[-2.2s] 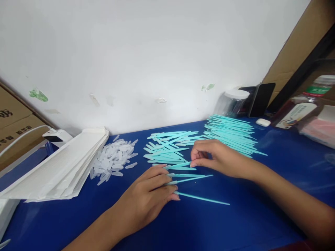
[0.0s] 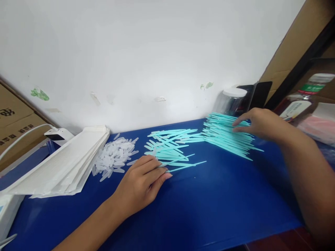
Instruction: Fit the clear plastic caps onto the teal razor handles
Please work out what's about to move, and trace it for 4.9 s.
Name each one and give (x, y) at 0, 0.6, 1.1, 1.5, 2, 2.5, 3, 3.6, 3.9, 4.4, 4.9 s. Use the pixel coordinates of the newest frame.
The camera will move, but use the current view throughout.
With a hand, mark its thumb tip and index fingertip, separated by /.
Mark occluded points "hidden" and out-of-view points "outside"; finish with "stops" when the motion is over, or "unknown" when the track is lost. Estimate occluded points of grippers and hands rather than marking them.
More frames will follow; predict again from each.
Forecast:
teal razor handles (bunch): hidden hidden hidden hidden hidden (171, 161) (169, 162) (172, 163) (172, 165) (179, 168) (181, 172)
left hand: (167, 174)/(171, 173) (169, 173)/(171, 171) (166, 171)/(168, 169) (155, 161)/(152, 164) (130, 150)/(123, 153) (150, 158)/(150, 151) (157, 163)/(160, 161) (163, 168)/(164, 166) (167, 173)/(164, 169) (167, 175)/(167, 171) (168, 175)/(168, 173)
right hand: (234, 129)/(234, 127) (188, 172)/(180, 166) (193, 162)/(194, 165) (235, 125)/(235, 125) (226, 123)/(225, 124) (210, 130)/(209, 132) (180, 169)/(176, 162) (183, 163)/(185, 162) (182, 163)/(185, 164) (186, 160)/(189, 160) (189, 167)/(194, 166)

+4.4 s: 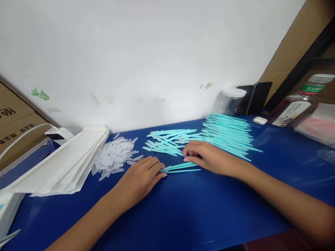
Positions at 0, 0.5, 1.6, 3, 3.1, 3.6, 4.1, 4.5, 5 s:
teal razor handles (bunch): (178, 168) (180, 172) (175, 159) (176, 153) (179, 155) (188, 171) (191, 176) (196, 184) (198, 185)
teal razor handles (pair): hidden hidden (180, 168) (174, 169) (175, 167) (177, 165) (181, 156) (181, 158) (180, 160)
left hand: (165, 174)/(166, 171) (166, 174)/(166, 173) (163, 168)/(161, 169) (159, 164)/(161, 164) (162, 168)/(164, 167) (168, 180)/(171, 180) (170, 183)/(173, 183) (174, 188)/(175, 188) (176, 189)/(177, 189)
right hand: (185, 160)/(187, 161) (187, 167)/(193, 166) (189, 155)/(188, 158) (188, 171)/(190, 168) (188, 170)/(192, 170) (193, 165)/(191, 164) (191, 139)/(189, 142) (188, 141)/(189, 145) (185, 146)/(183, 151)

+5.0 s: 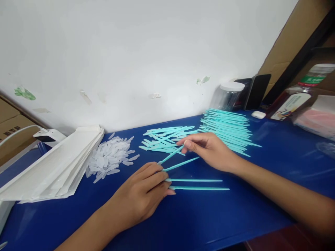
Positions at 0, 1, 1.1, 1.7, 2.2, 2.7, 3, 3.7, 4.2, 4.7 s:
teal razor handles (bunch): (196, 184) (196, 188) (195, 187) (194, 187) (175, 159) (169, 160) (169, 165) (204, 121) hidden hidden
teal razor handles (pair): (177, 159) (172, 164) (172, 165) (174, 165) hidden hidden hidden hidden hidden hidden
left hand: (172, 190)/(174, 189) (173, 191)/(172, 192) (173, 192)/(172, 192) (173, 193)/(167, 199) (160, 175)/(160, 176) (160, 171)/(159, 172) (162, 173)/(162, 173) (148, 160)/(146, 161) (118, 148)/(115, 149) (123, 148)/(122, 142)
right hand: (182, 144)/(180, 150) (182, 165)/(179, 167) (182, 164)/(180, 167) (188, 160)/(184, 163) (222, 121)/(226, 122) (190, 155)/(187, 149) (181, 170)/(175, 166) (212, 127)/(210, 127) (228, 117)/(228, 116) (175, 155)/(170, 141)

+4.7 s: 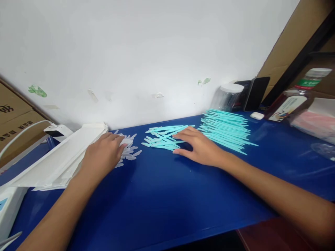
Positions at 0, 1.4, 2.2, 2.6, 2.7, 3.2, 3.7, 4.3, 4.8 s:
teal razor handles (bunch): (163, 145) (166, 153) (168, 153) (167, 153) (167, 153) (167, 152) (167, 152) (167, 152) (166, 141)
left hand: (127, 143)/(126, 138) (157, 158)/(157, 157) (156, 158)/(158, 157) (156, 159)/(159, 157) (155, 160)/(158, 157) (152, 159)/(159, 156) (157, 159)/(160, 152) (155, 156)/(152, 158) (151, 153)/(145, 160)
right hand: (175, 151)/(171, 138) (179, 151)/(182, 151) (179, 156)/(183, 155) (179, 157)/(181, 156) (179, 157)/(181, 156) (178, 159)/(173, 157) (178, 157)/(176, 157) (177, 155)/(175, 155) (187, 132)/(187, 141)

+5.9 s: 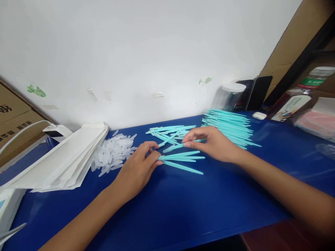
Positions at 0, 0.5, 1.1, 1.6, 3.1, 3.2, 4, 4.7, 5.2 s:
teal razor handles (bunch): (179, 159) (186, 171) (176, 157) (175, 157) (172, 153) (173, 154) (179, 163) (165, 149) (166, 151)
left hand: (159, 159)/(159, 160) (167, 170)/(167, 171) (162, 162)/(162, 162) (159, 160)/(157, 164) (161, 163)/(162, 165) (164, 166)/(166, 167) (176, 181)/(174, 185) (164, 167)/(163, 163) (165, 169)/(165, 165)
right hand: (184, 144)/(185, 145) (179, 153)/(177, 152) (185, 157)/(185, 159) (193, 131)/(192, 136) (193, 131)/(195, 138) (196, 124)/(195, 130) (186, 139)/(180, 137) (185, 157)/(179, 161) (181, 165)/(172, 159)

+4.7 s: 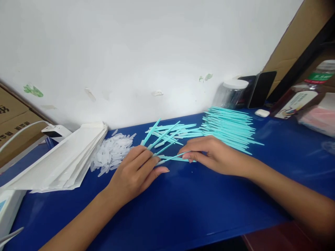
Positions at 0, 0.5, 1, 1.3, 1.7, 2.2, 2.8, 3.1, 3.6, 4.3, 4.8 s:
teal razor handles (bunch): (163, 150) (164, 152) (166, 154) (166, 156) (167, 156) (167, 157) (166, 157) (166, 160) (165, 167) (167, 169) (165, 170)
left hand: (163, 168)/(162, 164) (164, 170)/(164, 166) (166, 172)/(159, 173) (168, 174)/(158, 175) (168, 173)/(159, 172) (169, 176)/(158, 177) (169, 173)/(157, 176) (170, 179)/(156, 180) (169, 184)/(161, 184) (167, 184)/(161, 187) (167, 180)/(161, 183)
right hand: (184, 158)/(179, 162) (180, 166)/(171, 160) (181, 161)/(178, 164) (180, 160)/(178, 160) (179, 163)/(176, 162) (179, 159)/(176, 160) (178, 164)/(174, 164) (180, 164)/(177, 167) (179, 169)/(175, 170) (174, 179)/(177, 173) (174, 178)/(177, 175)

